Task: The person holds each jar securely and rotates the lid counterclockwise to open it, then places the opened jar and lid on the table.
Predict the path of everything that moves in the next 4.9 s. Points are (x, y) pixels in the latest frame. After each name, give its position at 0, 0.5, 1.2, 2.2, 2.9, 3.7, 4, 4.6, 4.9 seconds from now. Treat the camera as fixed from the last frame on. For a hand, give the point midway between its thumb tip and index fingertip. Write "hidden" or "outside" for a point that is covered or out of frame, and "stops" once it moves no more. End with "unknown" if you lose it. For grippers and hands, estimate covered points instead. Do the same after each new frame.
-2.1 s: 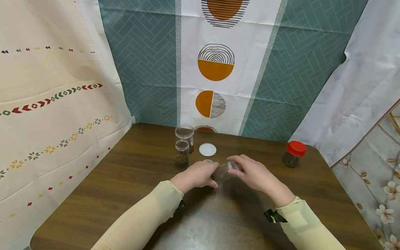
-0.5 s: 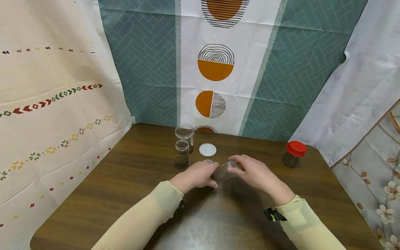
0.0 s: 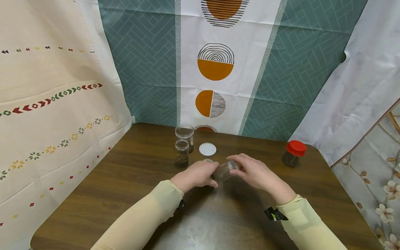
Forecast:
small clear jar: (221, 173) (221, 173) (221, 173) (221, 173) (222, 172) (227, 168) (228, 164) (229, 156) (230, 153)
small clear lid: (233, 166) (232, 167) (232, 166) (234, 166) (236, 166) (246, 165) stops
left hand: (216, 179) (216, 179) (216, 179) (216, 179) (217, 178) (222, 174) (222, 171) (225, 162) (226, 160)
right hand: (227, 167) (227, 168) (226, 165) (228, 168) (231, 166) (240, 165) stops

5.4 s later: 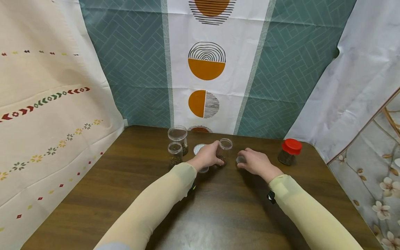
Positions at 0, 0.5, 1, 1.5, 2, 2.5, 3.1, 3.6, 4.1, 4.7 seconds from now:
small clear jar: (224, 151) (222, 150) (223, 151) (223, 150) (224, 145) stops
small clear lid: (241, 160) (239, 160) (239, 161) (238, 161) (238, 155) stops
left hand: (221, 157) (220, 156) (221, 153) (221, 151) (221, 146) (221, 145) (217, 140) (211, 146) (213, 154) (223, 164)
right hand: (237, 162) (235, 162) (235, 163) (234, 170) (235, 162) (235, 160) (238, 158) (250, 160) (264, 160) (275, 156)

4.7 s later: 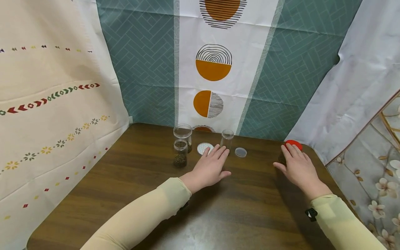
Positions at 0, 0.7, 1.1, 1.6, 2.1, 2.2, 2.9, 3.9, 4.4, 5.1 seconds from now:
wide jar with dark contents (red-lidded): (288, 157) (288, 157) (286, 157) (284, 157) (276, 158) (275, 159) (265, 162) (248, 168) (237, 173) (222, 176)
red lid: (294, 144) (294, 144) (291, 145) (288, 146) (281, 147) (279, 148) (269, 152) (252, 157) (241, 161) (225, 165)
right hand: (277, 156) (285, 153) (287, 152) (284, 153) (278, 155) (276, 156) (268, 160) (252, 168) (242, 173) (227, 177)

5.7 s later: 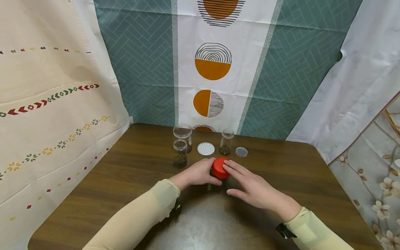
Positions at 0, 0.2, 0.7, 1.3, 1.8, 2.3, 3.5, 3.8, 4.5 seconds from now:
right hand: (224, 180) (224, 180) (226, 178) (226, 178) (225, 173) (222, 166) stops

